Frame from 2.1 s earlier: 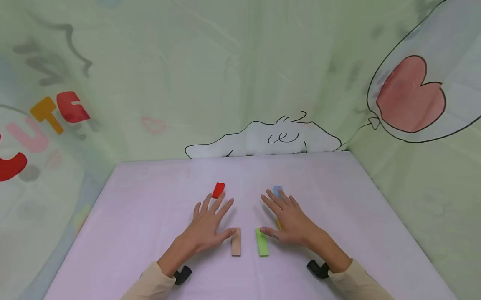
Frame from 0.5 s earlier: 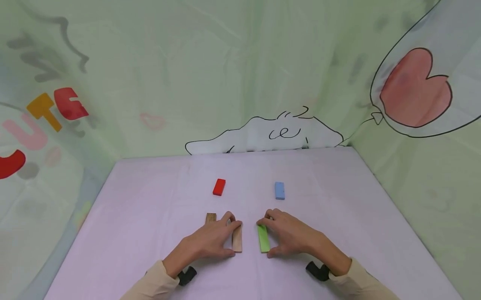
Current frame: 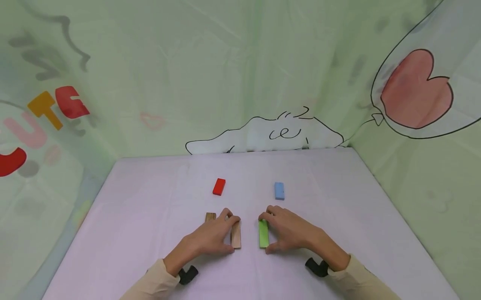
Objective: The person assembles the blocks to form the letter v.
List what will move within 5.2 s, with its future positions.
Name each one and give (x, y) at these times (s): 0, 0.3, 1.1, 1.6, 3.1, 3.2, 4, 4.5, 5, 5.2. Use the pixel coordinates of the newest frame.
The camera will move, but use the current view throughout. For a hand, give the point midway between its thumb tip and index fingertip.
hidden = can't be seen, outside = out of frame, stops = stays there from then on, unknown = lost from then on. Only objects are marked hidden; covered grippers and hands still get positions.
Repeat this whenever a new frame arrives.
light tan wooden block: (236, 235) (236, 231) (240, 220) (244, 219) stops
green block: (264, 234) (262, 230) (259, 220) (259, 218) stops
left hand: (249, 235) (249, 230) (252, 220) (254, 219) (255, 218) (255, 217) (255, 216) (255, 217) (254, 212) (254, 214)
right hand: (273, 236) (272, 231) (269, 221) (268, 220) (266, 217) (266, 217) (265, 216) (265, 217) (266, 211) (270, 205)

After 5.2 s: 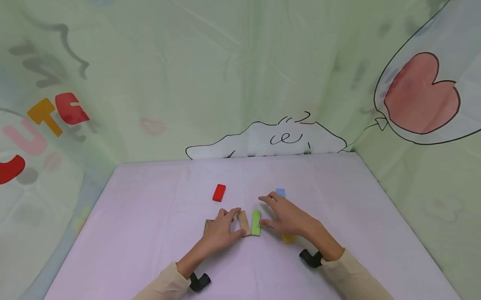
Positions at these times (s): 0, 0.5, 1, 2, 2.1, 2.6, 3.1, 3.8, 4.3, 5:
blue block: (281, 193) (281, 193) (280, 198) (281, 197) (281, 198) (277, 199) (271, 199) (263, 199) (259, 200) (258, 200)
right hand: (271, 211) (285, 199) (292, 198) (291, 198) (291, 198) (289, 199) (282, 199) (274, 200) (271, 201) (271, 202)

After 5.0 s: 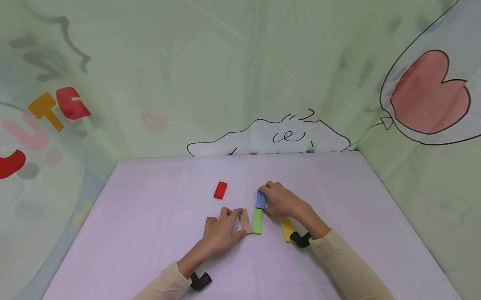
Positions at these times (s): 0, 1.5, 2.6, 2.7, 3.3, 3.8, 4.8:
right hand: (272, 201) (271, 201) (285, 206) (287, 209) (296, 234) stops

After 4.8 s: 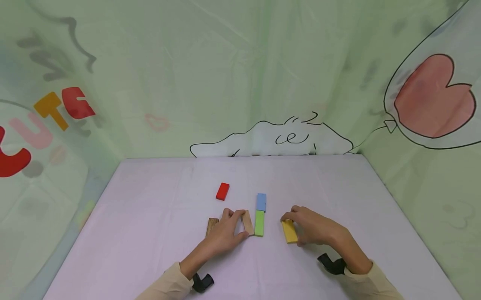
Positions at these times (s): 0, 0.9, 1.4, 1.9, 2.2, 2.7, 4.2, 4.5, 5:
yellow block: (289, 232) (283, 222) (282, 211) (279, 201) (278, 197) (275, 194) (266, 185) stops
right hand: (300, 235) (294, 224) (292, 213) (290, 202) (288, 198) (286, 194) (276, 186) stops

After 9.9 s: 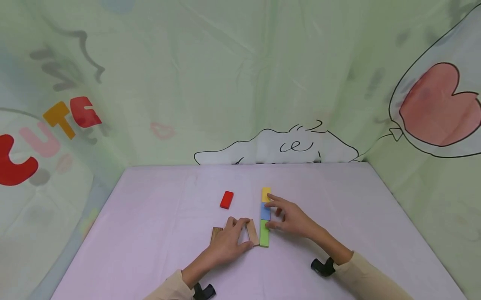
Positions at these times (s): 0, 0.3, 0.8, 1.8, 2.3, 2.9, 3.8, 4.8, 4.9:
left hand: (263, 232) (263, 232) (263, 232) (264, 233) (264, 232) (256, 218) (237, 198) stops

